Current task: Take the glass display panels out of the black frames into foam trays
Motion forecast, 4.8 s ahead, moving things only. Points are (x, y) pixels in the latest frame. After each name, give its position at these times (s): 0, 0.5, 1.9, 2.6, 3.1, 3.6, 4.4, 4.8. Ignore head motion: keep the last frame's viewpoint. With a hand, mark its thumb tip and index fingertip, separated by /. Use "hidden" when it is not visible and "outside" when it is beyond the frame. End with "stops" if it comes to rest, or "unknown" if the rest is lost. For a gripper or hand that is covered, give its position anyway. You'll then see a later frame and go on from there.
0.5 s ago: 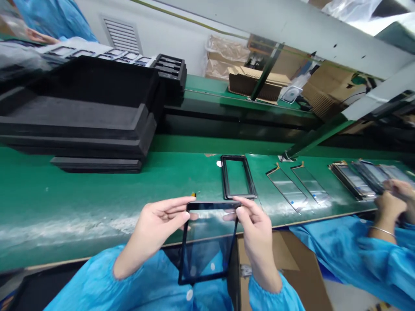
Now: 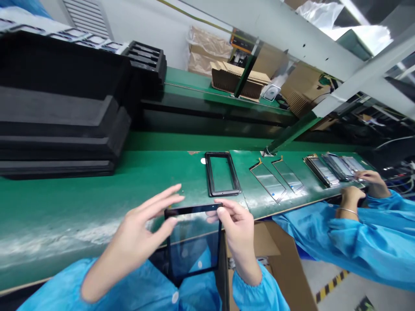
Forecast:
black-bordered glass panel: (194, 241) (190, 225) (191, 246) (198, 250) (199, 232) (195, 250) (24, 97) (12, 95)
black plastic frame: (194, 241) (190, 224) (192, 245) (201, 249) (202, 231) (198, 251) hidden hidden
left hand: (181, 217)/(185, 199) (169, 206)/(164, 190) (190, 214)/(198, 212) (196, 237)/(207, 213) (178, 209)/(178, 191) (196, 232)/(209, 220) (24, 65)/(34, 60) (207, 149)/(204, 147)
right hand: (214, 206)/(212, 200) (234, 202)/(223, 208) (226, 207)/(213, 206) (214, 216)/(209, 217) (237, 214)/(234, 211) (212, 226)/(206, 221) (261, 199)/(255, 195) (258, 202)/(261, 193)

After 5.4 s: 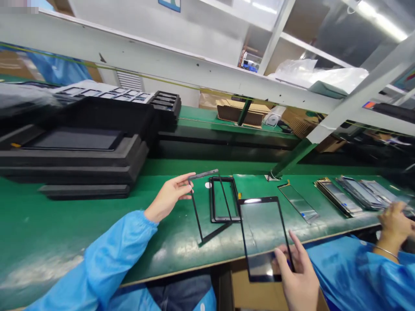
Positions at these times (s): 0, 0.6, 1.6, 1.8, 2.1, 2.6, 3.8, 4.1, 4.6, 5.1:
black-bordered glass panel: (265, 238) (210, 248) (203, 243) (201, 249) (200, 265) (199, 265) (185, 254) (180, 264) (175, 266) (172, 268)
black plastic frame: (211, 206) (193, 233) (203, 243) (203, 251) (201, 268) (199, 268) (188, 256) (185, 266) (181, 270) (178, 274)
left hand: (194, 187)/(195, 175) (177, 218)/(181, 203) (182, 219)/(183, 202) (184, 225)/(186, 210) (184, 241)/(190, 223) (183, 236)/(189, 223) (168, 228)/(170, 210) (181, 237)/(190, 236) (174, 238)/(180, 240) (181, 247)/(194, 239)
right hand: (278, 248)/(288, 232) (224, 245)/(231, 226) (221, 252)/(228, 233) (227, 244)/(233, 224) (228, 226)/(224, 221) (224, 227)/(220, 226) (219, 234)/(219, 231) (213, 238)/(212, 237) (216, 237)/(215, 236) (207, 240)/(206, 238)

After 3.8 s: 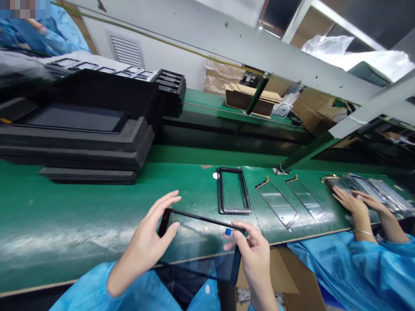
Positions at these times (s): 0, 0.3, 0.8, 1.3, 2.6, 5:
black-bordered glass panel: (200, 246) (196, 254) (192, 259) (190, 262) (209, 263) (137, 133)
black plastic frame: (200, 246) (196, 254) (192, 258) (189, 261) (210, 263) (135, 132)
left hand: (180, 218)/(182, 200) (194, 228)/(202, 227) (188, 229)/(193, 230) (194, 238)/(208, 230) (202, 245)/(212, 225) (87, 105)/(82, 86)
right hand: (234, 227)/(231, 223) (226, 230)/(223, 228) (230, 230)/(228, 228) (221, 232)/(219, 229) (232, 224)/(225, 224) unknown

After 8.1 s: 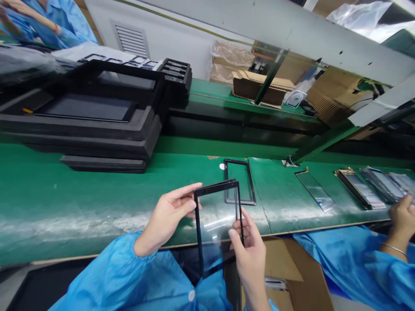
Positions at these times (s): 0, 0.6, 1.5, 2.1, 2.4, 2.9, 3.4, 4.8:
black-bordered glass panel: (220, 228) (218, 228) (213, 245) (214, 249) (213, 248) (207, 230) (203, 233) (197, 234)
black plastic frame: (217, 225) (217, 226) (214, 245) (214, 249) (213, 247) (206, 230) (205, 232) (201, 233)
left hand: (198, 201)/(200, 185) (200, 200)/(200, 185) (200, 217)/(203, 201) (198, 217)/(202, 201) (198, 215)/(203, 200) (195, 209)/(196, 198) (189, 207)/(182, 199) (188, 207)/(183, 199)
right hand: (232, 229)/(241, 210) (231, 227)/(238, 210) (243, 209)/(239, 205) (241, 210)/(238, 207) (240, 209)/(236, 208) (245, 210)/(234, 217) (251, 212)/(241, 220) (248, 217)/(238, 209)

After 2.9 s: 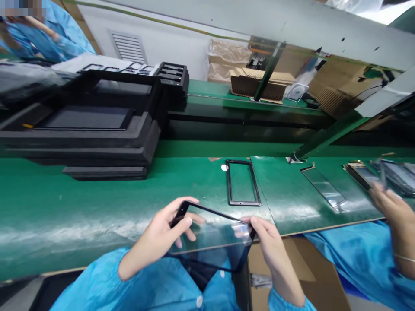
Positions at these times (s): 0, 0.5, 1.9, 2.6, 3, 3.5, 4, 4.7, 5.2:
black-bordered glass panel: (209, 236) (209, 238) (206, 238) (203, 238) (202, 240) (203, 242) (201, 240) (214, 246) (211, 251)
black plastic frame: (209, 236) (209, 238) (206, 238) (203, 238) (202, 240) (203, 242) (201, 240) (214, 246) (211, 251)
left hand: (195, 215)/(198, 203) (189, 214)/(183, 204) (189, 213)/(184, 204) (185, 219)/(177, 204) (185, 220)/(178, 208) (185, 219)/(179, 206) (182, 215)/(177, 205) (202, 229)/(210, 214) (210, 226)/(215, 226)
right hand: (248, 214)/(237, 220) (254, 216)/(245, 224) (251, 220)/(241, 212) (259, 222)/(247, 219) (249, 220)/(246, 222) (253, 227)/(245, 221) (252, 229)/(244, 219) (246, 228)/(242, 229) (247, 227)/(243, 228)

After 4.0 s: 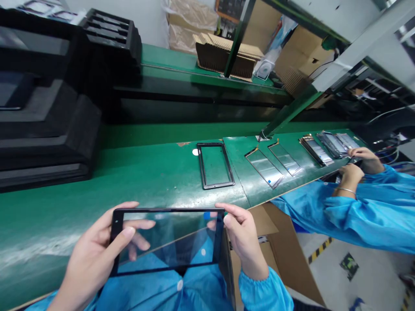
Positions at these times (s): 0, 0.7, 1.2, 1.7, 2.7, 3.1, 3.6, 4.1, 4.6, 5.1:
black-bordered glass panel: (167, 240) (185, 241) (181, 247) (173, 251) (192, 239) (192, 232) (189, 203) (197, 213) (200, 208) (194, 224)
black plastic frame: (167, 240) (185, 241) (181, 247) (173, 251) (192, 239) (192, 232) (189, 203) (197, 213) (200, 208) (194, 224)
left hand: (141, 218)/(135, 206) (169, 226)/(178, 208) (178, 222)/(185, 219) (191, 230)/(196, 220) (180, 224)/(182, 196) (166, 215)/(166, 202) (165, 214)/(152, 200) (176, 232)/(185, 211) (180, 246)/(187, 205) (181, 220)/(182, 181)
right hand: (223, 214)/(216, 205) (218, 213)/(215, 215) (219, 212)/(216, 213) (206, 217)/(202, 216) (207, 205)/(198, 212) (235, 195)/(222, 193) (222, 204)/(221, 185) (207, 205)/(217, 182) (212, 200)/(224, 183) (205, 211)/(215, 190)

